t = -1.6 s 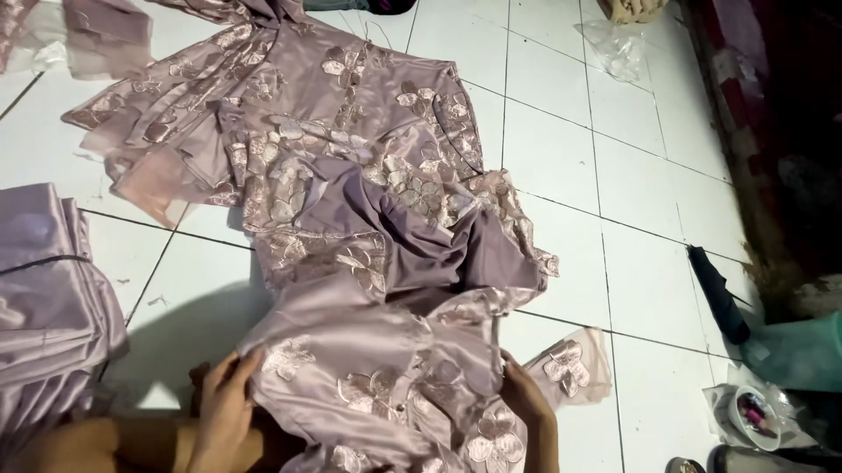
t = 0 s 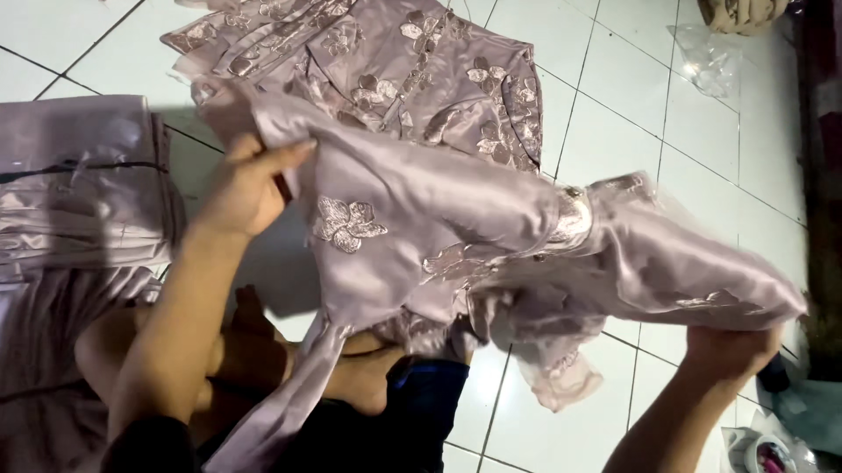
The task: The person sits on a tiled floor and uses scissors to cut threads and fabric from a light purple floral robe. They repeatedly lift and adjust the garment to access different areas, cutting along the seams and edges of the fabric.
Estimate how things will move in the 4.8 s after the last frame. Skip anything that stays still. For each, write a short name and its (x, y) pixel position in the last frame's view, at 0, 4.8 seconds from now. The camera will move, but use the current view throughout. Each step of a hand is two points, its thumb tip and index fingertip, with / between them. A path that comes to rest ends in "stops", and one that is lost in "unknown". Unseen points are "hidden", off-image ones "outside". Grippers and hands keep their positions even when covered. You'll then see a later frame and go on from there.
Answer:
light purple floral robe: (487, 250) outside
left hand: (303, 149)/(308, 123) (244, 19)/(254, 9)

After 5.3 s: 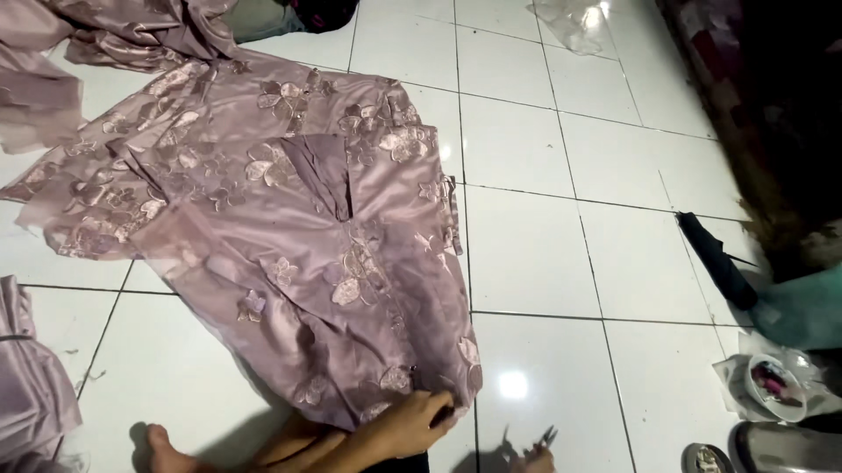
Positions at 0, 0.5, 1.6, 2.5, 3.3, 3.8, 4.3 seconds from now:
light purple floral robe: (345, 256) (374, 283) (379, 295) (381, 297) (381, 292) (380, 294) (378, 299)
small yellow-handled thread scissors: hidden (472, 399) (458, 472) outside (442, 460) (426, 454) (403, 437)
left hand: (451, 420)/(443, 414) (375, 454)/(368, 424) outside/(407, 463) (393, 472)/(389, 471) (394, 433)/(395, 422) (379, 423)/(378, 423) (387, 432)/(384, 436)

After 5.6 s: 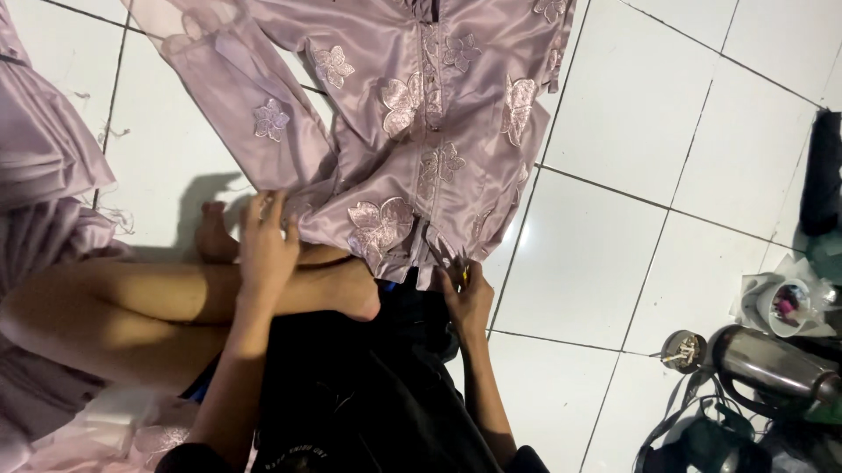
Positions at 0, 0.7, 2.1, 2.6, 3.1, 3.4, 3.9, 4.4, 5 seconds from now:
small yellow-handled thread scissors: (455, 267) (470, 270) (438, 286) (440, 288) (426, 287) (415, 266) (406, 269) (403, 269) (443, 287)
left hand: (300, 220)/(289, 197) (449, 270)/(442, 265) (396, 266)/(385, 256) (397, 264)/(396, 254) (402, 252)/(404, 253) (394, 246)/(396, 246) (390, 251)/(384, 253) (386, 253)/(379, 257) (380, 275)/(380, 264)
right hand: (439, 271)/(460, 270) (455, 264)/(454, 262) (429, 292)/(441, 275) (439, 289)/(440, 279) (420, 294)/(426, 282) (412, 281)/(424, 275) (401, 278)/(411, 275) (401, 274)/(407, 274) (449, 288)/(441, 277)

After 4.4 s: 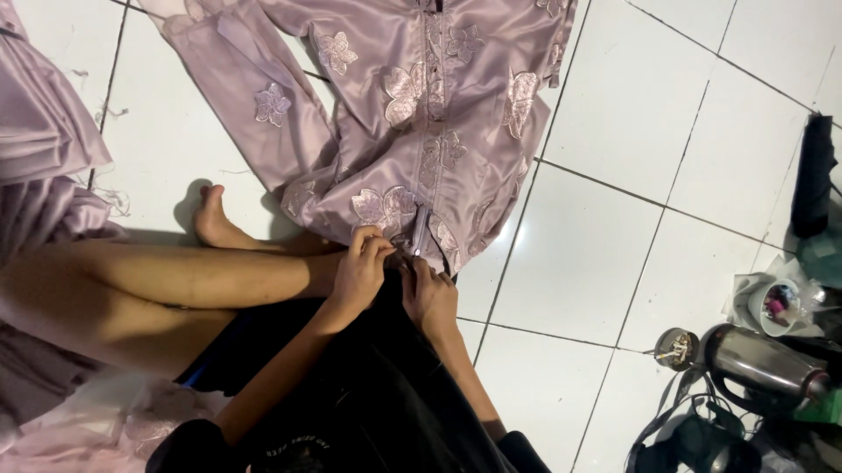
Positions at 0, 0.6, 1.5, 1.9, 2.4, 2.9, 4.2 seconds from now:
small yellow-handled thread scissors: (408, 264) (447, 283) (465, 237) (430, 247) (430, 242) (432, 243) (444, 247)
left hand: (392, 247)/(385, 251) (386, 269)/(385, 258) (428, 223)/(422, 225) (421, 222)/(414, 224) (420, 224)/(412, 226) (416, 219)/(409, 224) (383, 225)/(380, 210)
right hand: (406, 269)/(412, 269) (453, 284)/(446, 273) (454, 231)/(467, 232) (430, 258)/(443, 254) (430, 247)/(438, 249) (430, 254)/(441, 254) (447, 247)/(450, 238)

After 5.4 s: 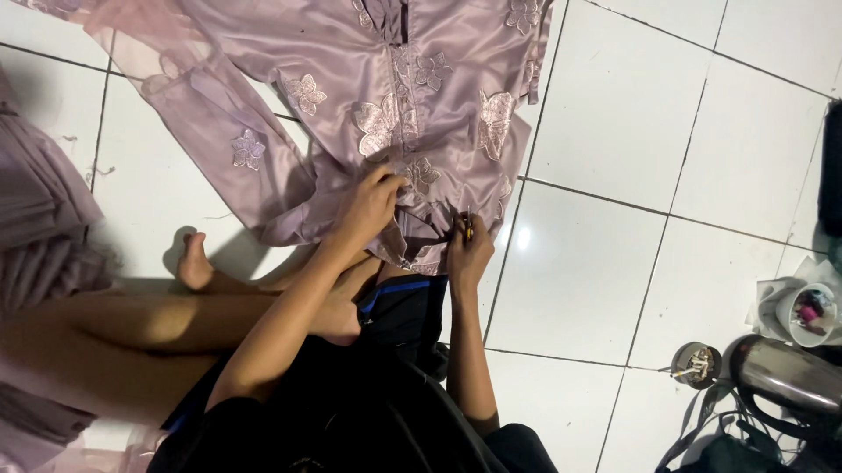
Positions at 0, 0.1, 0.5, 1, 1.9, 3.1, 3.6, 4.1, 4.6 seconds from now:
light purple floral robe: (397, 81) (398, 81) (395, 82) (396, 80) (401, 74) (398, 88) (388, 94) (431, 82) (422, 98)
small yellow-handled thread scissors: (464, 226) (461, 224) (457, 231) (448, 213) (406, 210) (491, 259) (533, 293) (572, 276) (480, 243)
left hand: (399, 193)/(408, 189) (398, 193)/(406, 191) (402, 202)/(399, 195) (399, 191)/(395, 190) (393, 195)/(390, 195) (324, 273)/(306, 222) (359, 300)/(364, 290) (234, 77)/(186, 78) (252, 88)/(249, 85)
right hand: (459, 218)/(459, 215) (456, 219)/(456, 215) (451, 223)/(453, 218) (442, 223)/(459, 209) (402, 221)/(411, 217) (479, 262)/(494, 279) (520, 295)/(532, 311) (560, 278)/(569, 299) (468, 244)/(474, 257)

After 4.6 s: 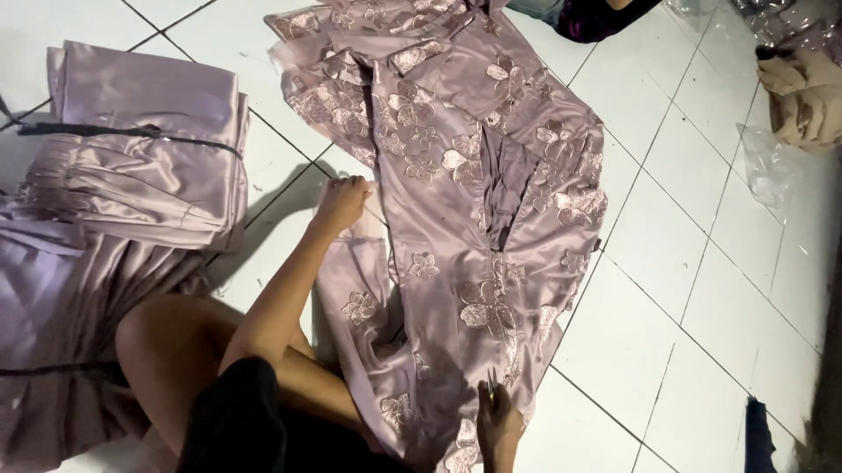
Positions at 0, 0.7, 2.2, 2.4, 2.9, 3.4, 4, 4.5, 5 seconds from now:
light purple floral robe: (474, 256) (475, 267) (479, 282) (480, 282) (481, 280) (477, 266) (456, 268) (479, 281) (479, 284)
small yellow-handled thread scissors: (492, 389) (432, 324) (408, 351) (405, 346) (413, 343) (546, 385) (587, 452) (457, 432) (459, 446)
left hand: (362, 196)/(361, 192) (394, 355)/(387, 342) (387, 320)/(386, 321) (389, 322)/(386, 326) (388, 325)/(385, 329) (293, 301)/(247, 270) (375, 337)/(360, 306) (412, 316)/(436, 320) (418, 327)/(417, 341)
right hand: (483, 385)/(482, 400) (405, 301)/(409, 304) (401, 358)/(414, 354) (398, 355)/(409, 351) (407, 351)/(415, 346) (535, 371)/(543, 384) (571, 417)/(565, 419) (474, 443)/(462, 425) (443, 436)/(450, 418)

